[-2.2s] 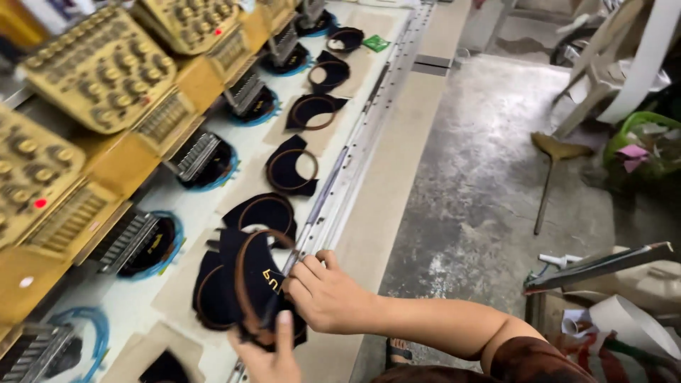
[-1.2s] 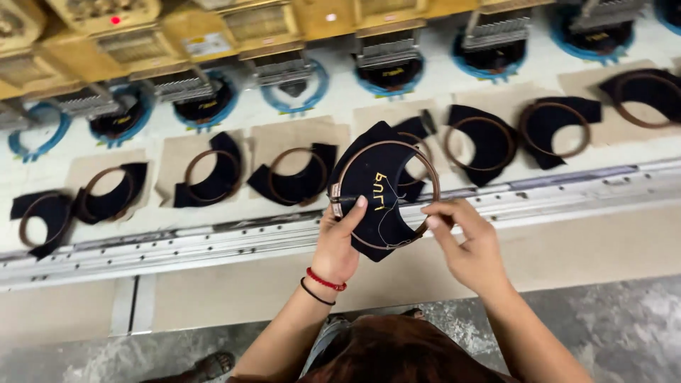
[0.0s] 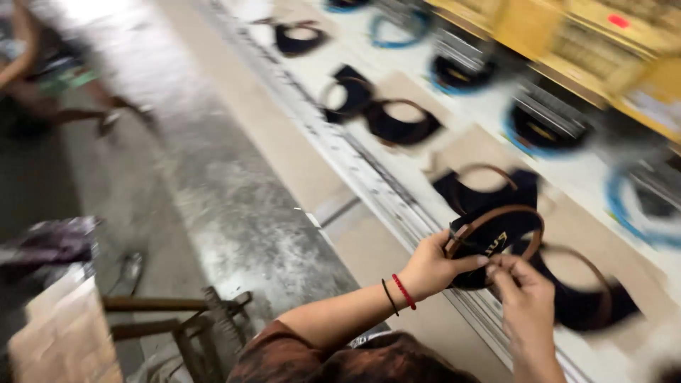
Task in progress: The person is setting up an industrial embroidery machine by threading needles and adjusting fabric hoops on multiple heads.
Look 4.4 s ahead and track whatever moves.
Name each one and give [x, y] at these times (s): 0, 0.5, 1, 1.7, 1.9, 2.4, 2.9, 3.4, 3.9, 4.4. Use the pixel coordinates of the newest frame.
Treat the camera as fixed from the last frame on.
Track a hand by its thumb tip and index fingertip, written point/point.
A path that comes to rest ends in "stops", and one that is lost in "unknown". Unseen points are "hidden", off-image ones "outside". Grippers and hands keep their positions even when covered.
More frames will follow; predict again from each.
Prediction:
brown hoop with navy fabric embroidered PULI: [494, 245] [248, 166] [154, 128] [147, 37] [163, 3] [196, 7] [210, 115] [289, 250] [430, 344] outside
red-handled thread snips: hidden [302, 23] [302, 23] [313, 25] [269, 5] [184, 26] [190, 136] [249, 256] [395, 361] outside
left hand: [484, 259]/[480, 236] [242, 176]/[238, 164] [148, 130]/[146, 131] [138, 34]/[140, 37] [155, 8]/[158, 8] [185, 14]/[192, 9] [194, 116]/[204, 114] [268, 237]/[283, 236] [401, 324]/[424, 321] [513, 382]/[531, 357]
right hand: [490, 268]/[488, 265] [257, 181]/[257, 181] [267, 67]/[267, 65] [310, 20]/[313, 19] outside [179, 26]/[186, 14] [186, 126]/[189, 134] [250, 245]/[249, 253] [392, 348]/[404, 361] outside

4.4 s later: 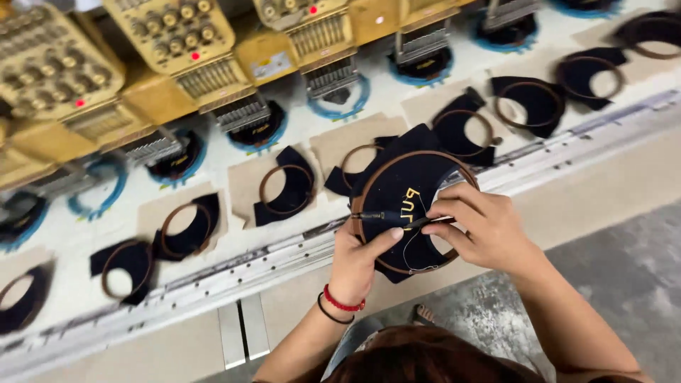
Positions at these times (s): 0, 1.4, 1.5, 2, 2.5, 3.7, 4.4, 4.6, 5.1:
brown hoop with navy fabric embroidered PULI: [410, 207] [411, 203] [412, 203] [411, 201] [406, 198] [397, 194] [409, 197] [414, 201] [403, 197]
red-handled thread snips: [432, 221] [439, 206] [434, 207] [427, 206] [422, 202] [409, 206] [420, 248] [414, 253] [428, 239]
left hand: [403, 230]/[390, 209] [389, 219]/[391, 206] [390, 220]/[393, 207] [391, 220]/[394, 207] [386, 216]/[391, 202] [378, 212]/[382, 199] [382, 233]/[385, 208] [385, 236]/[387, 211] [380, 217]/[382, 207]
right hand: [424, 224]/[426, 214] [435, 208]/[434, 187] [429, 207]/[428, 189] [421, 205]/[419, 189] [414, 204]/[414, 188] [400, 212]/[398, 194] [432, 224]/[438, 238] [432, 217]/[440, 234] [404, 217]/[416, 217]

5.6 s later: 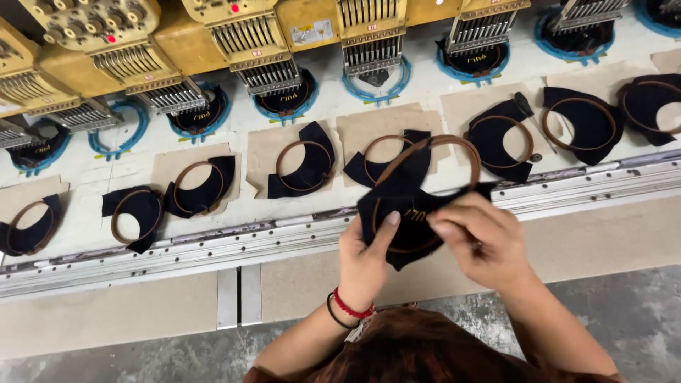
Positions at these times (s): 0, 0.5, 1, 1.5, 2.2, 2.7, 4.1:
brown hoop with navy fabric embroidered PULI: [420, 202] [423, 212] [426, 214] [437, 218] [437, 218] [435, 216] [435, 211]
red-handled thread snips: [470, 245] [468, 238] [455, 222] [463, 216] [459, 212] [456, 213] [444, 212]
left hand: [393, 218]/[400, 215] [401, 214]/[408, 212] [401, 210]/[406, 198] [411, 215]/[410, 198] [411, 214]/[409, 195] [411, 212]/[409, 193] [412, 206]/[409, 189]
right hand: [438, 223]/[430, 217] [435, 222]/[428, 215] [436, 232]/[453, 192] [450, 224]/[432, 220] [444, 221]/[433, 218] [441, 218]/[429, 216] [444, 214]/[442, 196]

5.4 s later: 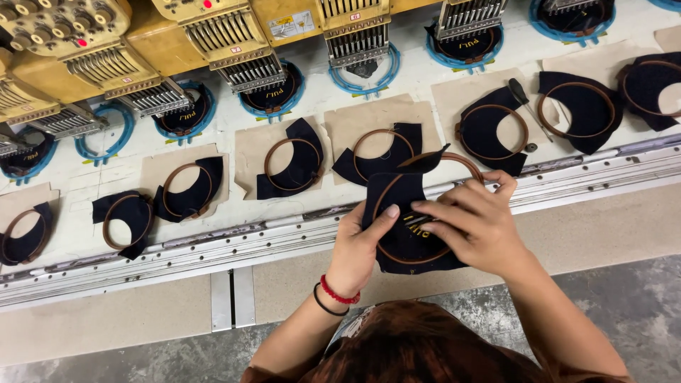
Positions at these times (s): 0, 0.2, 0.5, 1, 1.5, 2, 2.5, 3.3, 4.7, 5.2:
brown hoop with navy fabric embroidered PULI: [422, 213] [419, 212] [423, 214] [413, 210] [382, 177] [386, 144] [370, 93] [368, 75] [372, 80] [366, 63]
red-handled thread snips: [430, 218] [434, 211] [445, 208] [473, 184] [447, 194] [459, 206] stops
yellow embroidery thread: hidden hidden hidden hidden hidden hidden hidden [395, 121] [395, 121] [373, 73]
left hand: [398, 209]/[399, 194] [393, 208]/[394, 193] [395, 209]/[397, 194] [393, 201]/[391, 187] [360, 187]/[355, 177] [349, 158]/[347, 140] [335, 84]/[333, 92] [326, 72]/[329, 68] [352, 86]/[339, 58] [338, 78]/[340, 72]
right hand: [422, 220]/[420, 205] [431, 216]/[428, 200] [431, 214]/[419, 215] [459, 191]/[466, 168] [461, 173]/[443, 160] [424, 138]/[426, 130] [396, 73]/[405, 73] [406, 53]/[404, 55] [401, 58]/[400, 50] [427, 112]/[423, 101]

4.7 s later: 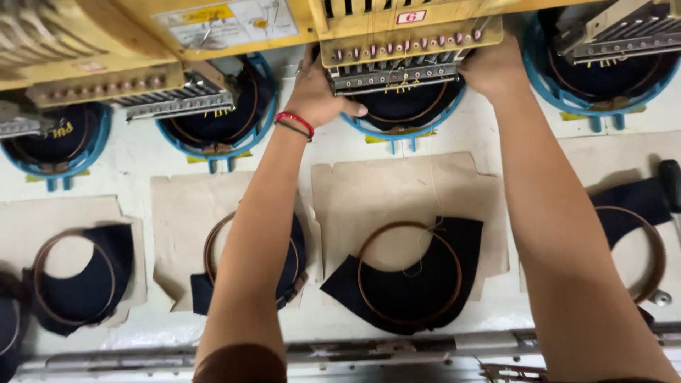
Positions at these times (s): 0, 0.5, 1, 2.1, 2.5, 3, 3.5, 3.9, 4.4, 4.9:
red-handled thread snips: [517, 373] [517, 373] [517, 373] [493, 372] [463, 267] [476, 294] stops
yellow embroidery thread: [434, 191] [417, 130] [383, 7] [391, 175] [402, 175] [410, 163] [419, 52] [423, 53] [414, 51] [400, 135]
left hand: [366, 112]/[346, 47] [344, 139]/[349, 126] [415, 34]/outside [412, 239]/[413, 234] [425, 246]/[429, 237] [418, 233]/[423, 220] [389, 69]/[404, 68] [392, 58]/[407, 62] [394, 51]/[394, 65] [385, 134]/[393, 141]
right hand: [459, 50]/[460, 31] [513, 240]/[509, 213] [572, 345]/[568, 325] outside [457, 289]/[453, 258] [447, 260]/[417, 228] [429, 48]/[427, 52] [429, 48]/[428, 50] [421, 44]/[420, 48] [408, 141]/[402, 137]

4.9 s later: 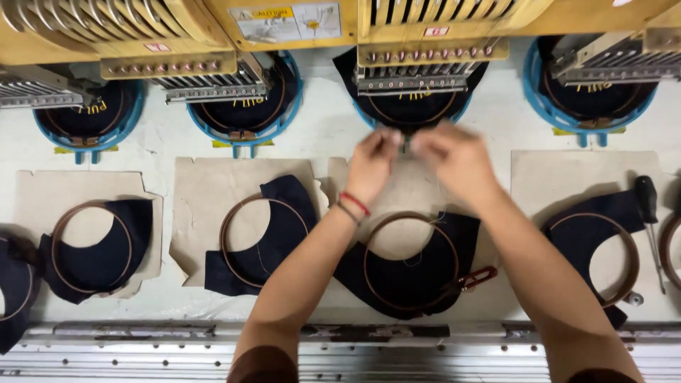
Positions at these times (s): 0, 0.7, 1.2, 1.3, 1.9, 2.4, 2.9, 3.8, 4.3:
yellow embroidery thread: [405, 138] [427, 90] [412, 104] [403, 119] [409, 99] [408, 103] [408, 100] [407, 98] [409, 110]
left hand: [395, 134]/[401, 141] [406, 92]/[407, 101] [413, 110]/[414, 117] [408, 127]/[409, 131] [396, 105]/[408, 94] [398, 109]/[404, 99] [399, 107]/[405, 95] [403, 102]/[399, 105] [404, 126]/[394, 110]
right hand: [417, 139]/[412, 135] [437, 84]/[434, 86] [425, 107]/[411, 100] [423, 124]/[405, 118] [416, 100]/[416, 102] [416, 103]/[413, 104] [416, 101]/[412, 102] [414, 98]/[412, 98] [427, 126]/[426, 111]

